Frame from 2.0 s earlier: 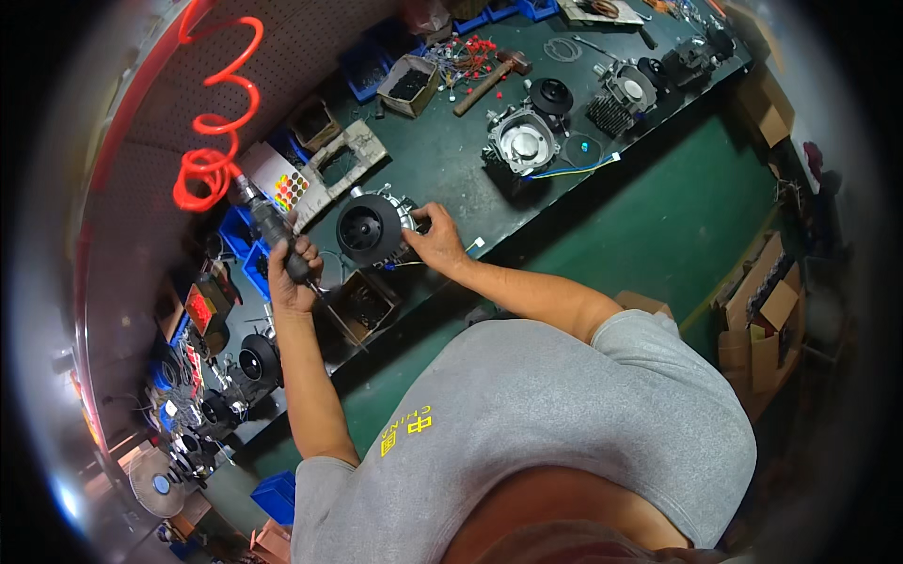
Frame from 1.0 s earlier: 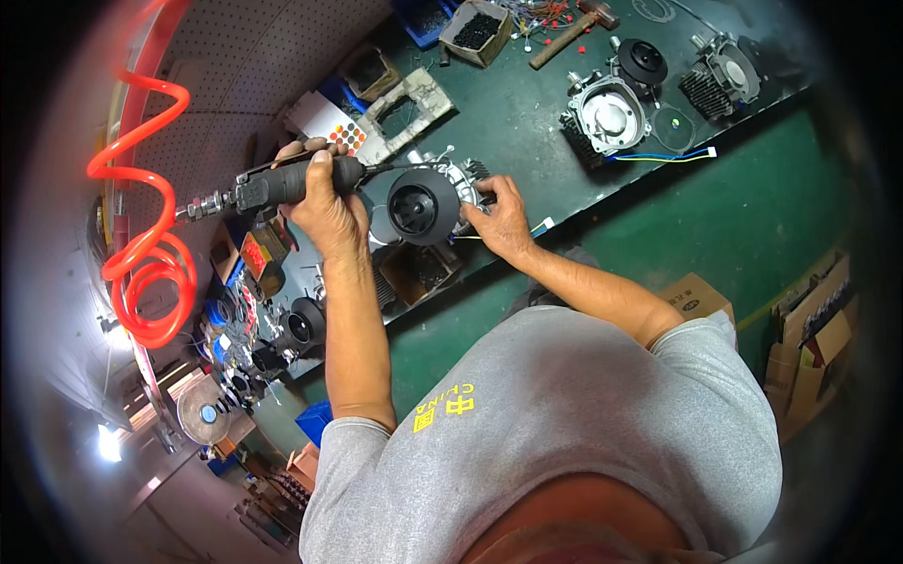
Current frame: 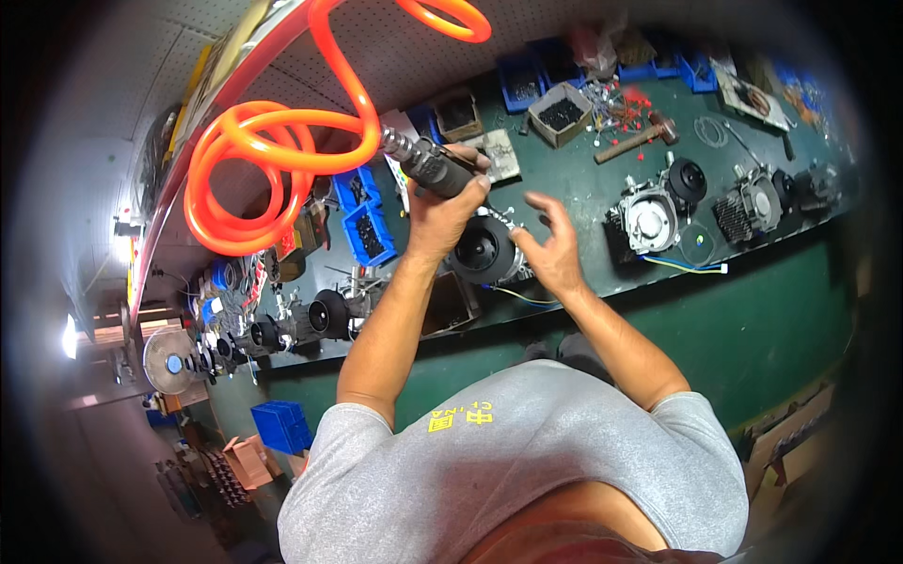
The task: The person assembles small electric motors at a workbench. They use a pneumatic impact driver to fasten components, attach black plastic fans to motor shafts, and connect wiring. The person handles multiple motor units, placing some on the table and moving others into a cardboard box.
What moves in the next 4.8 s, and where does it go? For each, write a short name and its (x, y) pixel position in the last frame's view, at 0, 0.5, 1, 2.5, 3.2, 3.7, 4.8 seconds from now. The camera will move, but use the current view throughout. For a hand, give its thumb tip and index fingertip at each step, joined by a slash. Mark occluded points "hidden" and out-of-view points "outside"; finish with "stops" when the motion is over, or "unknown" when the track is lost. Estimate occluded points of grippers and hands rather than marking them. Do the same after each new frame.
pneumatic screwdriver with red coiled hose: (440, 172) (457, 177) (463, 181) (398, 194) (365, 295) (367, 295) (377, 270)
left hand: (484, 180)/(473, 158) (446, 187)/(423, 174) (417, 177)/(433, 188) (442, 171)/(426, 155) (386, 273)/(369, 262) (385, 275)/(369, 262) (405, 248)/(389, 237)
right hand: (516, 233)/(526, 202) (464, 218)/(466, 179) (461, 219)/(465, 179) (504, 224)/(504, 215) (525, 246)/(538, 222) (514, 263)/(536, 221) (509, 262)/(532, 223)

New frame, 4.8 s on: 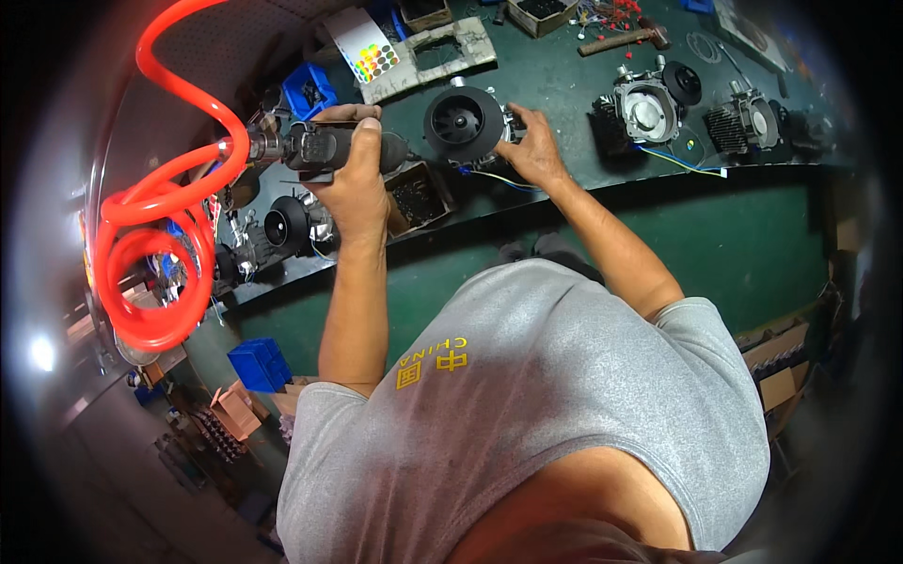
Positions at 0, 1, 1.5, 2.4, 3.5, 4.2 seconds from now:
pneumatic screwdriver with red coiled hose: (339, 149) (344, 165) (317, 167) (306, 130) (410, 27) (447, 48)
black fan and motor assembly: (463, 123) (463, 123) (463, 123) (471, 123) (527, 53) (545, 77)
left hand: (373, 119)/(352, 108) (387, 136)/(364, 121) (360, 144)/(349, 134) (327, 110)/(321, 105) (426, 44)/(414, 33) (448, 62)/(437, 54)
right hand: (488, 146)/(512, 106) (518, 158)/(526, 146) (454, 173)/(450, 166) (524, 133)/(523, 124) (554, 44)/(556, 60) (566, 76)/(561, 94)

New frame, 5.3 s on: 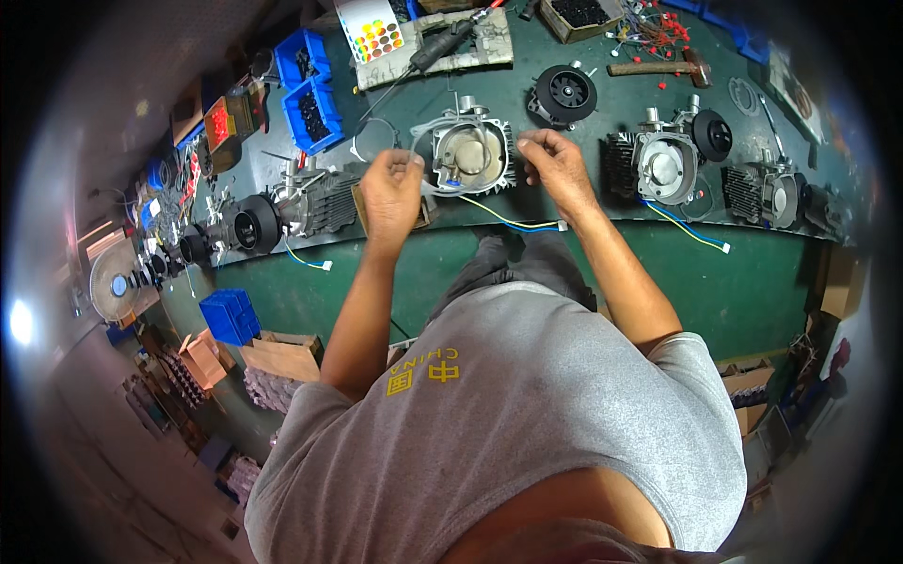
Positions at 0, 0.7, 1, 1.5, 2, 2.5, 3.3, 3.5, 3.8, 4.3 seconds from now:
finned aluminium housing with wires: (470, 154) (472, 153) (475, 153) (479, 152) (483, 149) (488, 150) (493, 139) (491, 138) (476, 145) (473, 147)
thin grey gasket ring: (459, 142) (515, 48) (530, 46) (543, 51) stops
left hand: (420, 160)/(415, 161) (436, 156)/(435, 151) (441, 158)/(441, 152) (444, 154)/(446, 149) (451, 155)/(449, 147) (458, 156)/(455, 151) (466, 147)/(460, 141) (452, 153)/(448, 146) (449, 145)/(438, 142) (440, 145)/(431, 142)
right hand: (519, 143)/(516, 141) (548, 38)/(533, 43) (546, 45)/(543, 45) (545, 93)/(549, 80) (497, 157)/(516, 121) (517, 157)/(521, 124) (521, 147)/(522, 114) (514, 143)/(518, 112) (506, 146)/(512, 115) (518, 131)/(548, 108)

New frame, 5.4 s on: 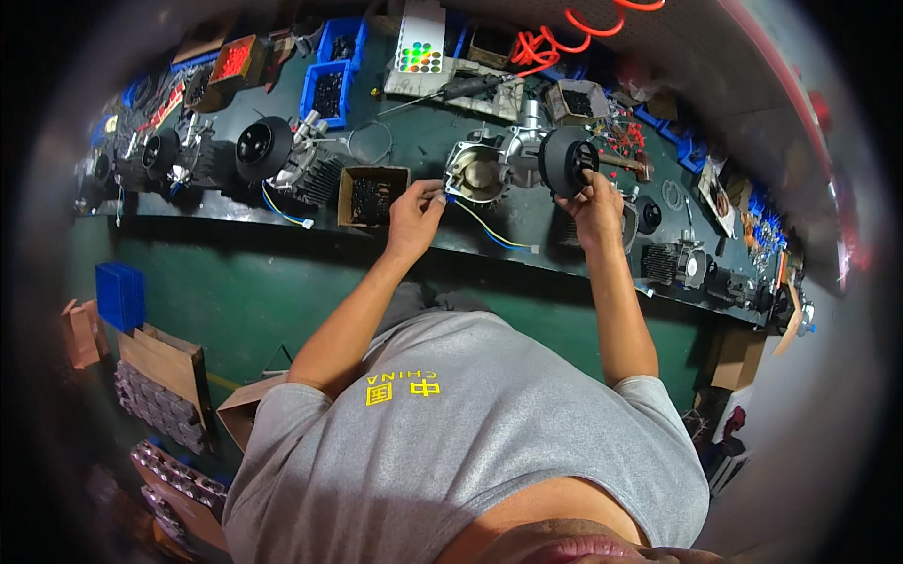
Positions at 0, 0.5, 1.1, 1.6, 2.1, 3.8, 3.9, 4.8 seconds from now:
black fan and motor assembly: (556, 159) (506, 166) (495, 167) (497, 161) (513, 169) (517, 170) (517, 170) (496, 161)
left hand: (442, 198)/(440, 184) (459, 196)/(453, 178) (456, 191)/(452, 175) (456, 186)/(451, 172) (456, 198)/(452, 179) (485, 175)/(537, 142) (485, 177)/(534, 142) (507, 172)/(483, 116)
right hand: (586, 170)/(582, 178) (539, 175)/(542, 174) (527, 174)/(533, 182) (531, 164)/(534, 177) (520, 213)/(524, 202) (457, 177)/(506, 150) stops

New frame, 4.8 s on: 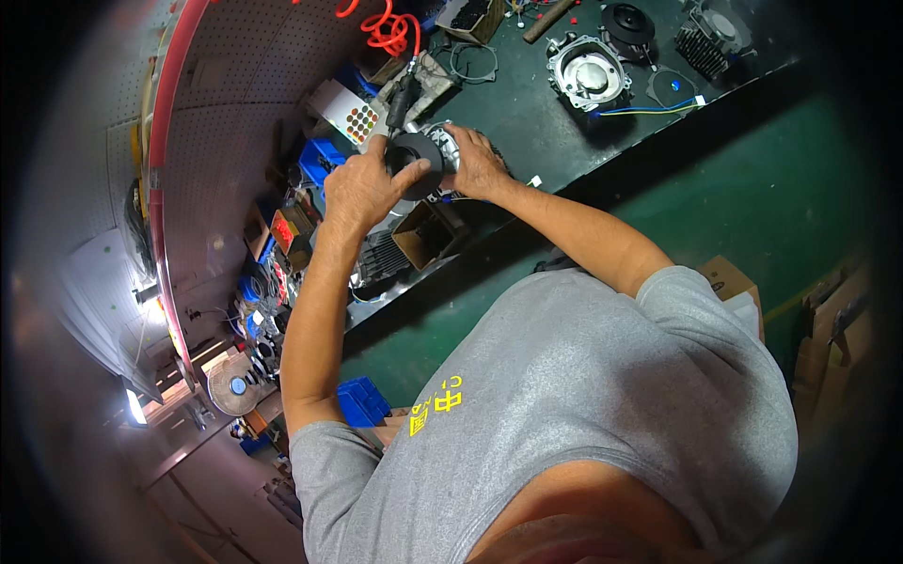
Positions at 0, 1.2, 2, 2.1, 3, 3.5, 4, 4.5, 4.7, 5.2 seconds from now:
black fan and motor assembly: (416, 164) (397, 171) (380, 189) (379, 192) (383, 207) (389, 214) stops
finned aluminium housing with wires: (446, 155) (450, 164) (447, 164) (447, 164) (462, 156) (469, 159) stops
left hand: (426, 164)/(380, 148) (362, 177)/(364, 158) (325, 207)/(346, 186) (325, 212)/(346, 190) (332, 234)/(359, 206) (338, 242)/(364, 209) stops
right hand: (443, 180)/(449, 125) (465, 198)/(459, 131) (467, 197)/(463, 130) (467, 198)/(462, 130) (482, 189)/(478, 124) (492, 193)/(487, 125) stops

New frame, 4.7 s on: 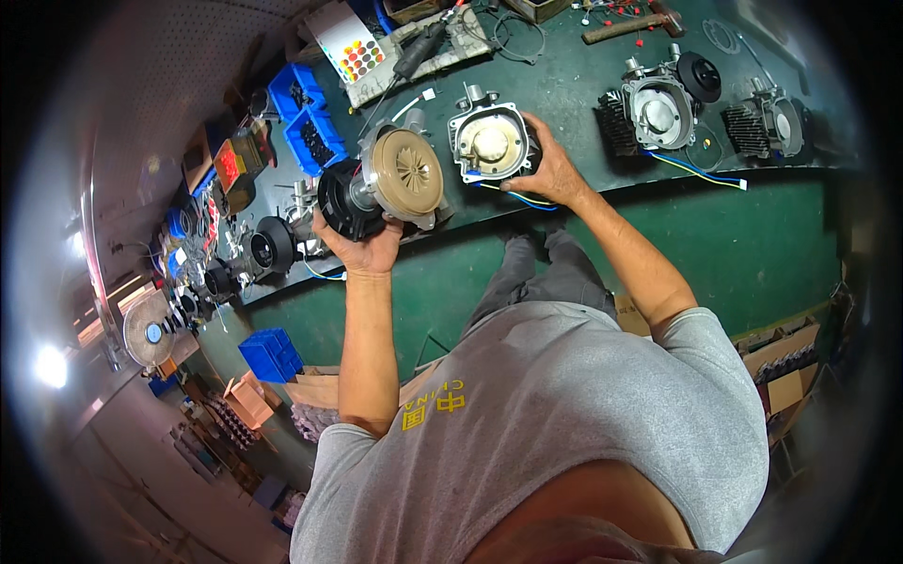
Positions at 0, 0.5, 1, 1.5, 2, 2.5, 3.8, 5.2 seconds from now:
black fan and motor assembly: (381, 185) (380, 183) (383, 182) (380, 181) (381, 181) (377, 178) (392, 164) (436, 127)
finned aluminium housing with wires: (493, 142) (491, 142) (487, 140) (484, 139) (478, 139) (468, 143) (471, 140) (539, 129)
left hand: (310, 208)/(350, 170) (309, 205)/(350, 167) (311, 202)/(352, 165) (313, 205)/(352, 168) (315, 207)/(351, 169) (320, 207)/(352, 171) (330, 192)/(348, 163) (448, 140)/(417, 104)

